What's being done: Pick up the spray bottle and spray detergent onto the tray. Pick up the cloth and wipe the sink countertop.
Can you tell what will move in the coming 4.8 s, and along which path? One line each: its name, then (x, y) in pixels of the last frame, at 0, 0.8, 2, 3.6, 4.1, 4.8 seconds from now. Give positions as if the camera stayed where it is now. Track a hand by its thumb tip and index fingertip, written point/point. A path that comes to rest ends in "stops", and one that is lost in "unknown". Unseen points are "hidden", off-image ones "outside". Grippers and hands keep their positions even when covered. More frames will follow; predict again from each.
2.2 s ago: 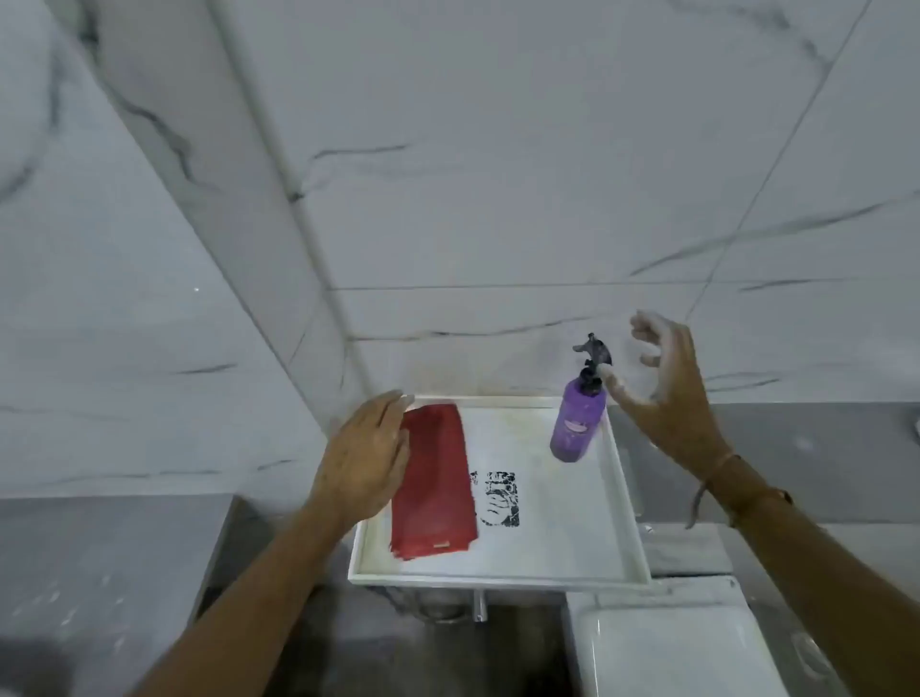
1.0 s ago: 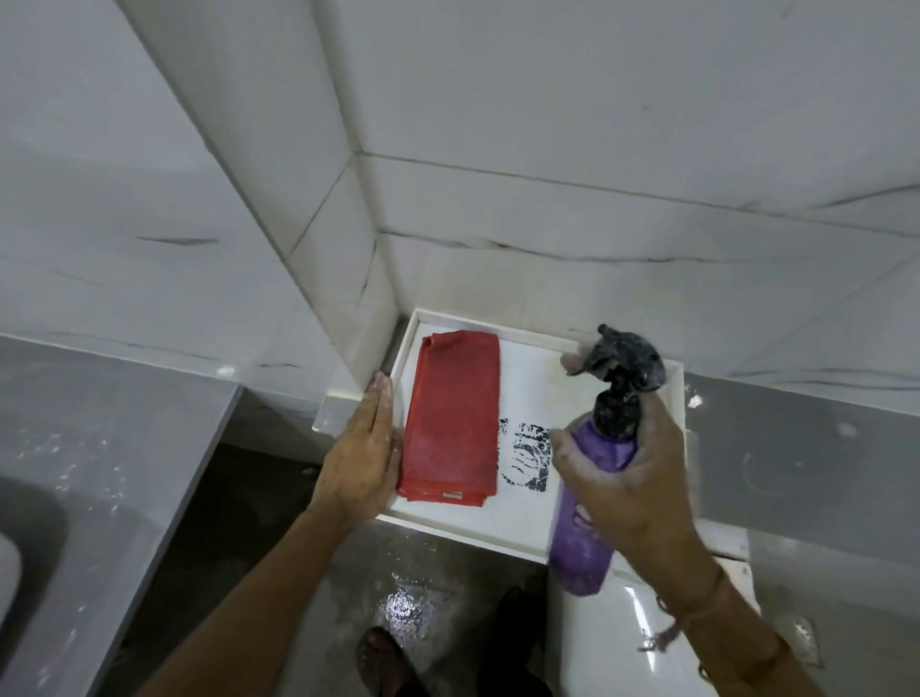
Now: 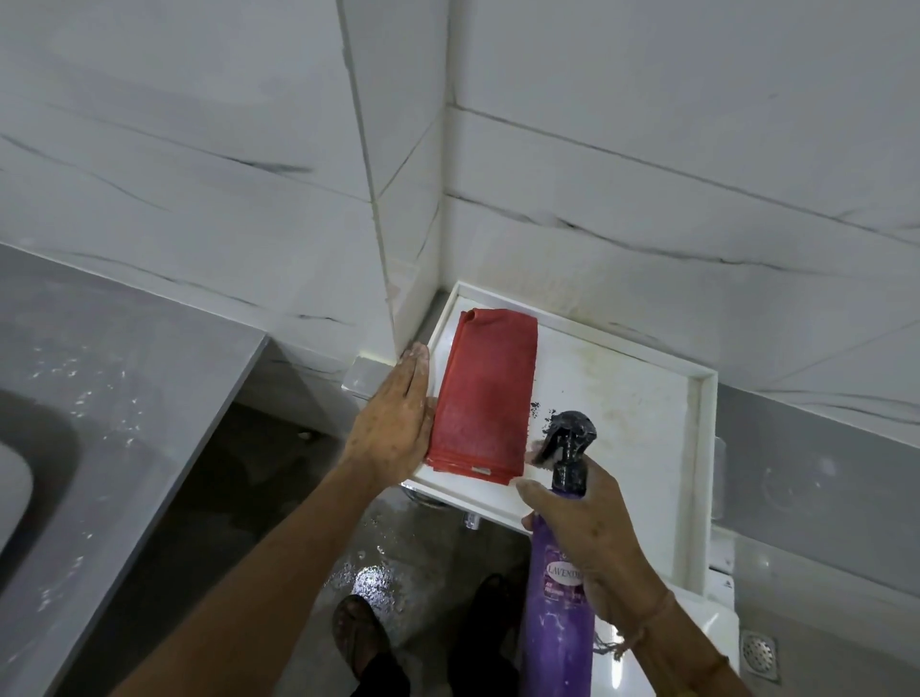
purple spray bottle: (561, 575) (577, 578) (750, 388) (729, 389) hidden hidden
folded red cloth: (484, 395) (484, 395) (484, 395) (499, 383) (322, 440) (70, 354)
left hand: (440, 398)/(422, 345) (441, 398)/(422, 345) (441, 398)/(425, 345) (403, 410)/(398, 357) outside outside
right hand: (515, 472)/(528, 460) (529, 467)/(540, 469) (745, 330)/(834, 311) (510, 350)/(496, 328) (339, 356)/(327, 383) (20, 365)/(42, 319)

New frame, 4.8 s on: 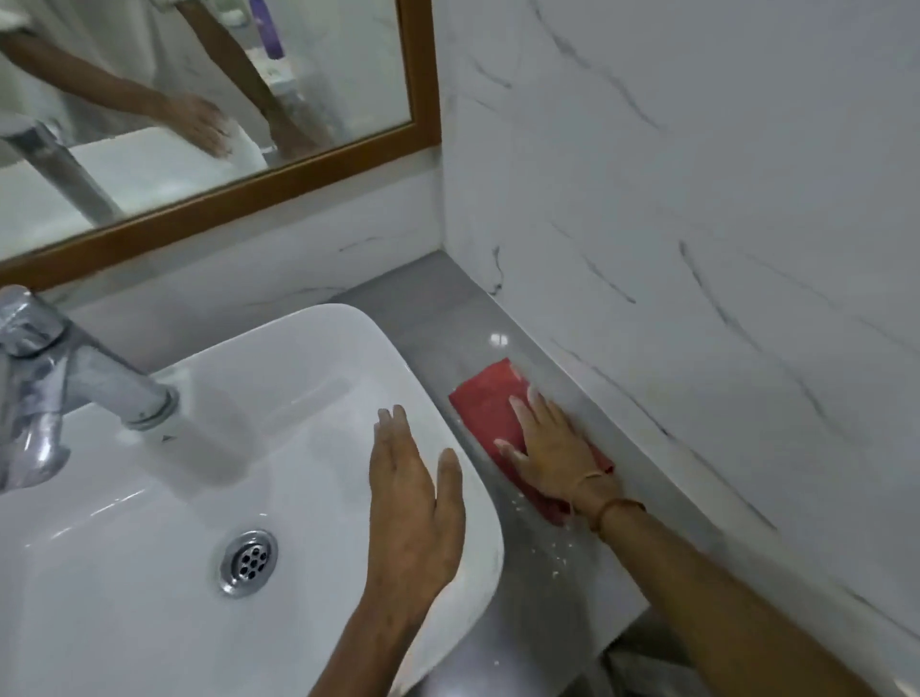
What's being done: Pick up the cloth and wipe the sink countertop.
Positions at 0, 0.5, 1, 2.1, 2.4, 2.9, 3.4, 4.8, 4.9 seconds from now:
folded red cloth: (526, 438) (480, 415) (533, 481) (646, 537) (518, 645) outside outside outside outside
left hand: (443, 445)/(393, 397) (436, 366)/(385, 329) (433, 372)/(381, 340) (430, 374)/(381, 343) (437, 373)/(387, 357) outside/(501, 617) outside outside outside
right hand: (498, 435)/(518, 394) (432, 421)/(430, 378) (470, 481)/(473, 426) (619, 543)/(621, 488) (477, 683)/(499, 599) (453, 615)/(448, 527) (395, 646)/(405, 563) outside outside

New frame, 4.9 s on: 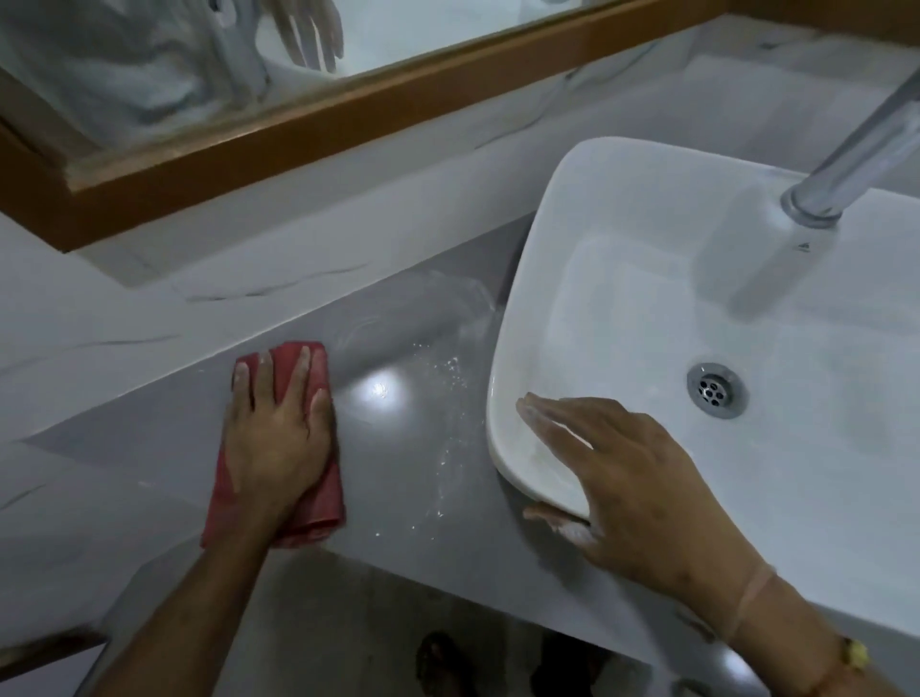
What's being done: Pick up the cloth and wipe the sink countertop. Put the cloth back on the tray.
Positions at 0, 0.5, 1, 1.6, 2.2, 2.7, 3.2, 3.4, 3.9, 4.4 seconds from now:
folded red cloth: (279, 446) (329, 470) (395, 539) (379, 505) (418, 458) (407, 453) (365, 476) (371, 507) outside outside
left hand: (310, 396)/(292, 358) (357, 465)/(358, 417) (427, 524)/(427, 465) (401, 496)/(397, 439) (390, 413)/(362, 371) (422, 399)/(412, 397) (356, 422)/(365, 405) (357, 484)/(376, 445) outside unknown
right hand: (533, 523)/(527, 409) (535, 515)/(535, 410) (536, 515)/(546, 409) (543, 522)/(546, 418) (544, 478)/(574, 398) (399, 494)/(460, 480) (369, 510)/(398, 501) (368, 551)/(424, 518) outside unknown

